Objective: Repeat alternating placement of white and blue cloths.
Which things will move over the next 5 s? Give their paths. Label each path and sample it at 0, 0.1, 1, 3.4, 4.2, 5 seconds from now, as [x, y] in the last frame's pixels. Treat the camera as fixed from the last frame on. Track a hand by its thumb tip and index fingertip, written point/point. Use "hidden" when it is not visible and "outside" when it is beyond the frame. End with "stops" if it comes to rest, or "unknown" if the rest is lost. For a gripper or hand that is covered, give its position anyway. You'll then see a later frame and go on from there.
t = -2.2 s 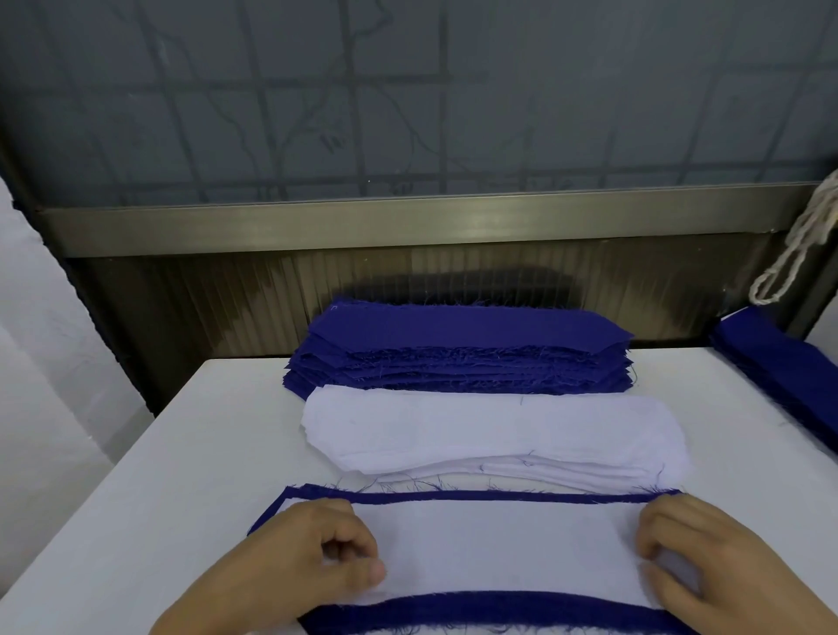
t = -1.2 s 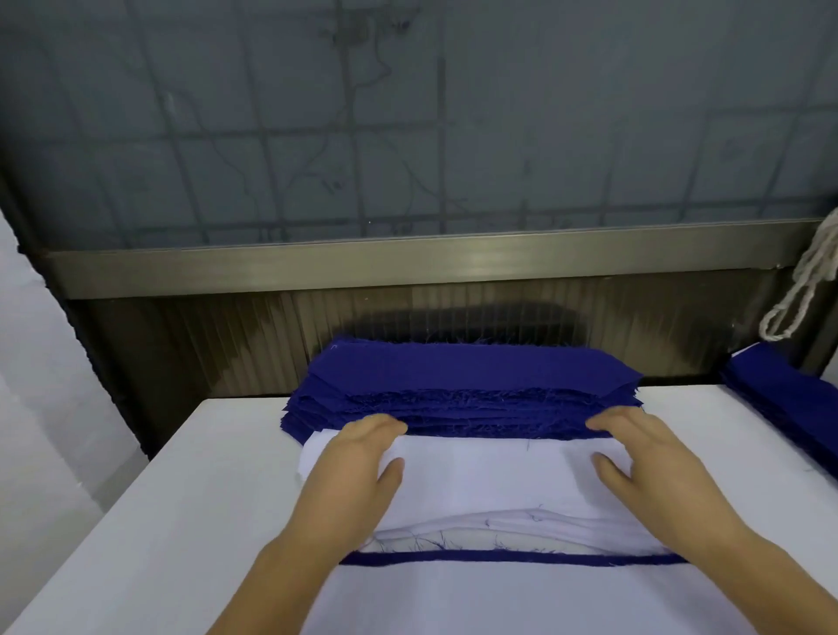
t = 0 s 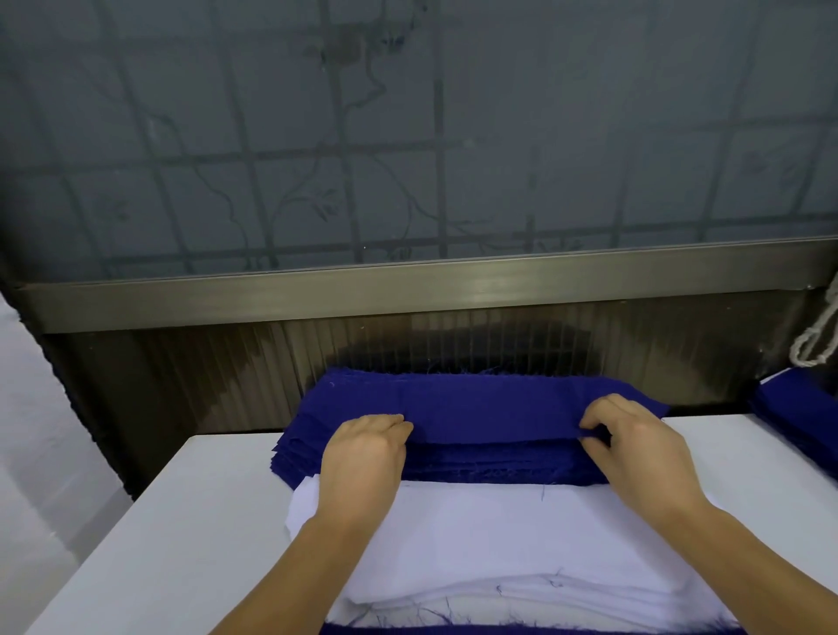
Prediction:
blue cloth strip: [487, 408] [488, 410] outside hidden outside outside
left hand: [393, 467]/[408, 448] [394, 463]/[407, 448] outside unknown
right hand: [590, 446]/[585, 436] [592, 449]/[585, 437] [691, 633]/[675, 623] unknown

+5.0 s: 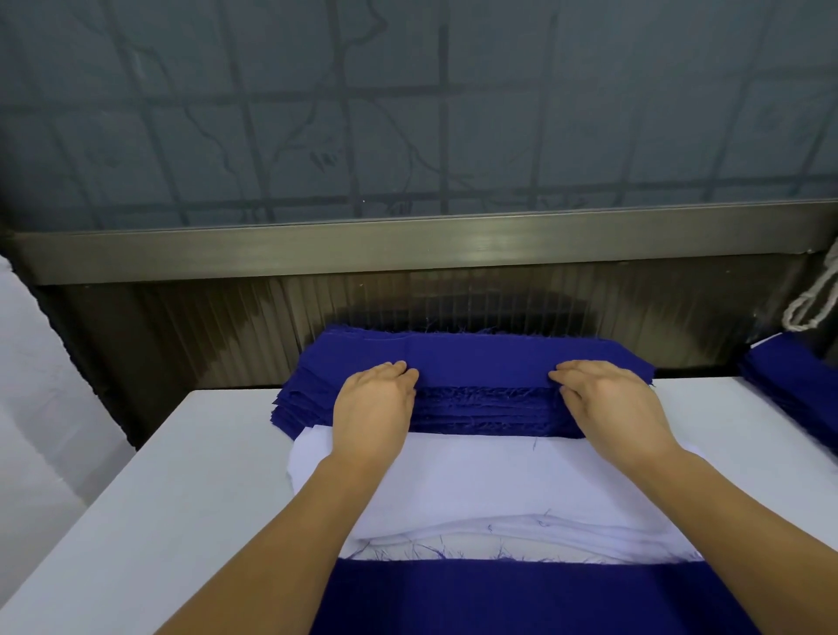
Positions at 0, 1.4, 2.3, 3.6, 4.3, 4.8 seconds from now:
white cloth strip: [498, 478] [511, 476] [530, 600] outside [510, 625] outside
left hand: [406, 387]/[411, 372] [441, 526]/[446, 526] [335, 546]/[368, 537] outside outside outside
right hand: [570, 388]/[555, 374] [600, 522]/[597, 523] [688, 584]/[657, 562] [689, 610]/outside outside outside

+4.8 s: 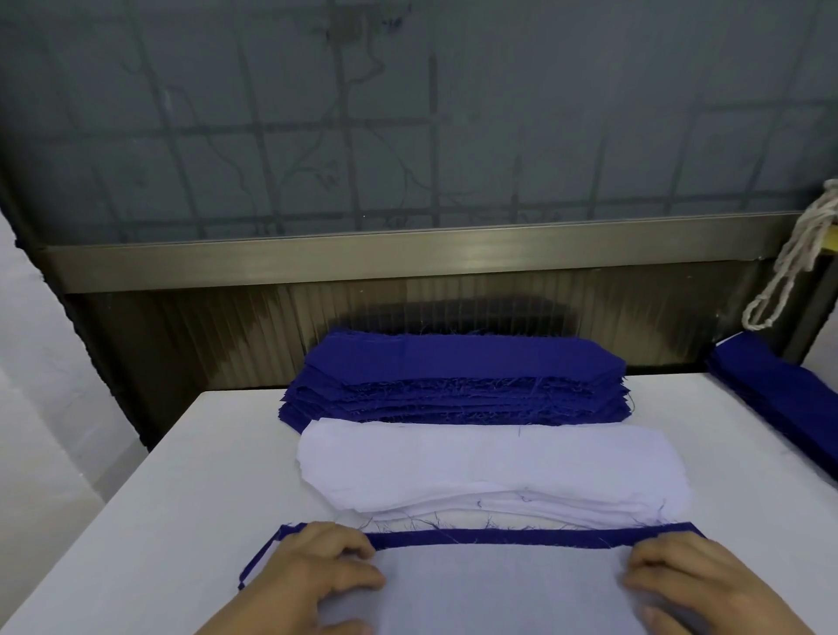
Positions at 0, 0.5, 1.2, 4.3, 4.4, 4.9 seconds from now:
white cloth strip: [492, 460] [492, 460] [489, 463] [494, 560] stops
left hand: [383, 619]/[400, 591] [395, 526]/[407, 488] [374, 531]/[383, 518] [372, 525]/[382, 522] [382, 466]/[395, 448] [399, 375]/[395, 345]
right hand: [631, 583]/[617, 599] [622, 529]/[601, 478] [598, 506]/[591, 500] [652, 553]/[623, 520] [613, 522]/[601, 514] [550, 379]/[541, 347]

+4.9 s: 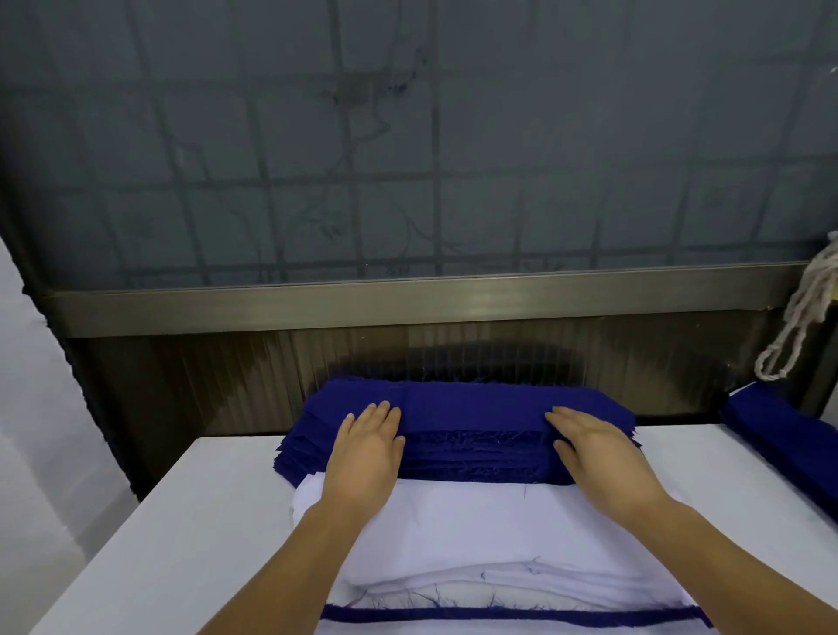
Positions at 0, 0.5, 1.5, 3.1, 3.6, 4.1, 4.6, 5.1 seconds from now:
blue cloth strip: [471, 407] [474, 412] [498, 612] hidden hidden hidden outside outside
left hand: [399, 427]/[395, 394] [390, 461]/[400, 446] [333, 565]/[356, 554] unknown
right hand: [557, 434]/[547, 399] [572, 450]/[561, 439] [645, 609]/[632, 595] unknown

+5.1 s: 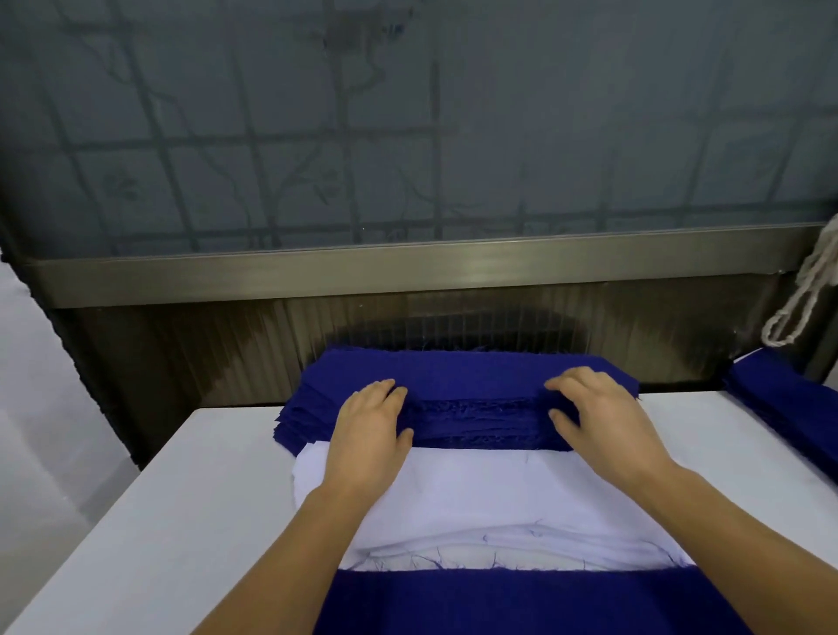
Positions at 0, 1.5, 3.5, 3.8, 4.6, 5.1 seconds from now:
white cloth strip: [495, 488] [502, 489] hidden [513, 633] [506, 634] outside
left hand: [410, 418]/[402, 377] [423, 525]/[427, 532] unknown
right hand: [556, 414]/[547, 387] [606, 537]/[601, 538] unknown

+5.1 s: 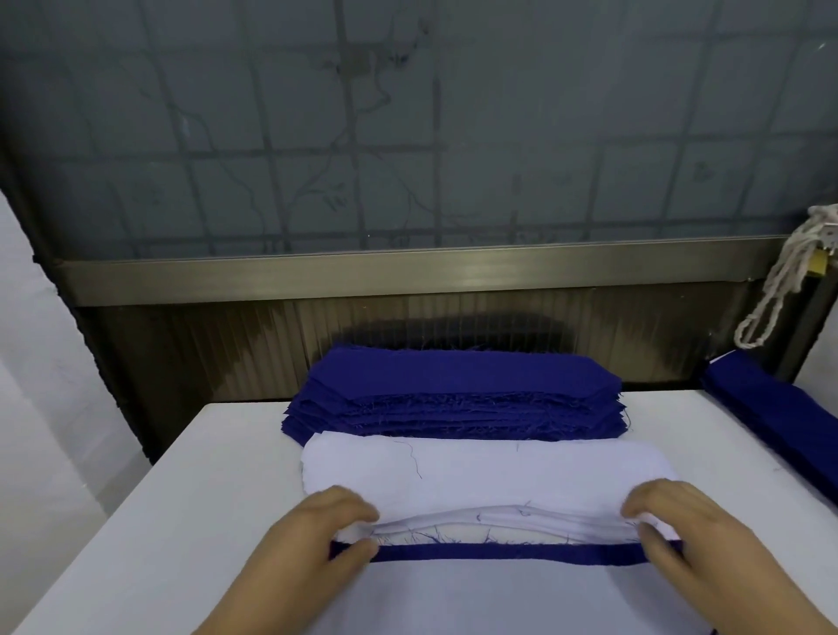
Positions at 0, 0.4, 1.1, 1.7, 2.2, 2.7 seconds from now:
white cloth strip: [492, 474] [492, 474] [493, 475] [493, 472] [505, 554] [493, 578]
left hand: [381, 540]/[391, 522] [419, 495]/[420, 447] [406, 511]/[411, 511] [379, 515]/[395, 500] [344, 548]/[360, 542] [344, 553]/[356, 549]
right hand: [647, 525]/[627, 523] [593, 542]/[579, 499] [597, 522]/[589, 520] [607, 504]/[600, 503] [618, 545]/[610, 550] [619, 557]/[626, 570]

